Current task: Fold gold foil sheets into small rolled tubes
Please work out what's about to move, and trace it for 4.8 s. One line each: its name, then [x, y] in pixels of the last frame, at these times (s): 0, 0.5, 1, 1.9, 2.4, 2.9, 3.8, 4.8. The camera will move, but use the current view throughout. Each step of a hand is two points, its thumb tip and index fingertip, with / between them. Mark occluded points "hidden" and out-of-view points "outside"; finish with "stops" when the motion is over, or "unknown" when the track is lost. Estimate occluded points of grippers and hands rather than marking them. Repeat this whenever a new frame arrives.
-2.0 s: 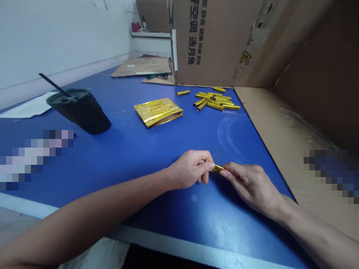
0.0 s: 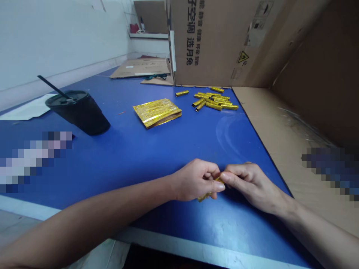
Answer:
gold foil tube: [212, 187] [212, 159] [208, 160] [217, 154] [215, 159] [217, 161] [214, 167] [220, 173]
left hand: [223, 186]/[217, 187] [205, 143]/[201, 147] [217, 162]/[211, 159] [205, 146]/[207, 147] [211, 162]/[212, 164] [213, 164]/[214, 167] [211, 162]/[213, 167] [218, 180]/[214, 182]
right hand: [221, 175]/[232, 190] [220, 169]/[225, 184] [216, 172]/[219, 187] [223, 163]/[226, 169] [222, 166]/[221, 168] [223, 169]/[229, 181] [221, 169]/[220, 176] [225, 161]/[237, 176]

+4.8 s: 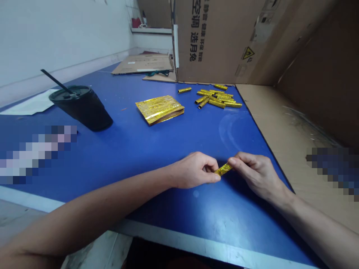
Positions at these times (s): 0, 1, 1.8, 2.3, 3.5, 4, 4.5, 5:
gold foil tube: [222, 170] [224, 166] [222, 170] [221, 168] [225, 150] [221, 145] [218, 160] [216, 164]
left hand: [221, 178]/[217, 179] [219, 174]/[219, 181] [225, 179]/[221, 174] [220, 166]/[223, 162] [211, 148]/[211, 150] [206, 145]/[206, 147] [215, 159]/[217, 156] [215, 160]/[219, 160]
right hand: [228, 159]/[240, 173] [233, 151]/[245, 168] [227, 159]/[239, 176] [224, 159]/[232, 170] [240, 143]/[239, 151] [233, 153]/[234, 153] [230, 156]/[230, 160] [226, 159]/[227, 166]

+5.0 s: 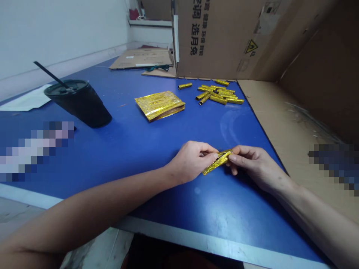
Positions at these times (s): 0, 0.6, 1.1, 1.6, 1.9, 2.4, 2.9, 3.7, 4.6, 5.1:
gold foil tube: [218, 161] [219, 164] [221, 161] [223, 159] [224, 161] [226, 161] [225, 160] [225, 160] [226, 162] [227, 156]
left hand: [217, 157]/[220, 157] [218, 161]/[223, 162] [211, 163]/[225, 161] [211, 166]/[224, 162] [213, 169]/[228, 161] [212, 167]/[223, 164] [212, 166]/[222, 166] [214, 172]/[229, 158] [221, 177]/[233, 164] [216, 166]/[229, 158]
right hand: [228, 156]/[229, 163] [227, 157]/[229, 164] [230, 153]/[231, 157] [232, 151]/[232, 153] [230, 150]/[231, 155] [233, 152]/[234, 155] [233, 151]/[233, 154] [230, 149]/[231, 155] [232, 149]/[233, 155] [233, 150]/[231, 142]

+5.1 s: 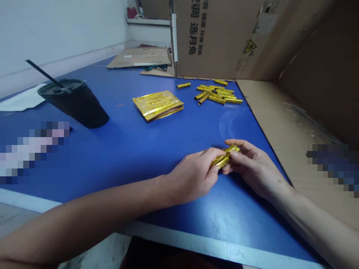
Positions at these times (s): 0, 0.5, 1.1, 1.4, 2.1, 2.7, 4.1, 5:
gold foil tube: [225, 157] [227, 147] [223, 154] [222, 157] [223, 165] [221, 169] [220, 152] [217, 158]
left hand: [214, 167]/[227, 159] [215, 152]/[207, 144] [214, 149]/[216, 150] [215, 155]/[216, 155] [220, 162]/[215, 160] [216, 162]/[214, 153] [208, 150]/[217, 146] [218, 162]/[227, 150]
right hand: [231, 151]/[230, 142] [234, 152]/[235, 146] [226, 160]/[219, 153] [224, 163]/[219, 152] [225, 162]/[220, 163] [224, 165]/[216, 167] [234, 155]/[234, 156] [228, 154]/[225, 159]

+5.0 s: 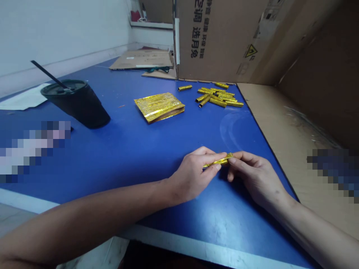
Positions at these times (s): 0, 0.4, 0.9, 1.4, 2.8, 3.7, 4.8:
gold foil tube: [218, 161] [218, 162] [219, 160] [221, 157] [223, 157] [223, 160] [224, 147]
left hand: [219, 165]/[228, 154] [219, 162]/[229, 156] [220, 159]/[219, 154] [218, 153]/[217, 148] [217, 156]/[215, 151] [219, 160]/[222, 157] [209, 143]/[207, 147]
right hand: [229, 158]/[226, 162] [230, 161]/[231, 153] [232, 162]/[229, 158] [232, 160]/[228, 154] [230, 160]/[227, 153] [227, 164]/[220, 158] [239, 153]/[239, 147]

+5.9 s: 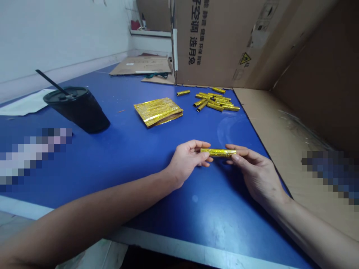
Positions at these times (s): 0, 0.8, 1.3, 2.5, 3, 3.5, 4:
gold foil tube: [218, 152] [221, 157] [222, 160] [223, 128] [216, 114] [211, 104] [209, 101]
left hand: [210, 153]/[210, 147] [213, 159]/[212, 153] [215, 162]/[216, 158] [206, 145]/[203, 148] [207, 146]/[204, 150] [207, 145]/[204, 150] [204, 147]/[205, 154]
right hand: [232, 156]/[230, 154] [225, 162]/[225, 153] [224, 164]/[220, 159] [233, 126]/[232, 128] unknown

